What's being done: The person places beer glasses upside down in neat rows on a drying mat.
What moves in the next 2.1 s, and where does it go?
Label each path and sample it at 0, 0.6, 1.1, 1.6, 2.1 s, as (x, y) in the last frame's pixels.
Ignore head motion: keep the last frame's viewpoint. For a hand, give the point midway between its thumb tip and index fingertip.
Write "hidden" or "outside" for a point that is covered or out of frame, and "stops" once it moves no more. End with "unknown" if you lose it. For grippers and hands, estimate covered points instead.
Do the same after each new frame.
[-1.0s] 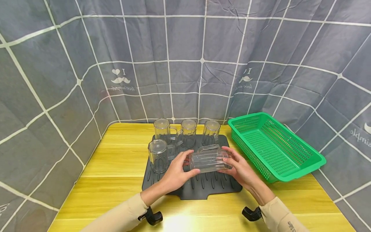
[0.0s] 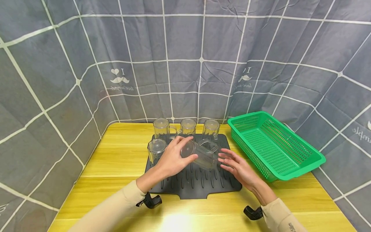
clear glass beer mug: (199, 156) (193, 154) (192, 153) stops

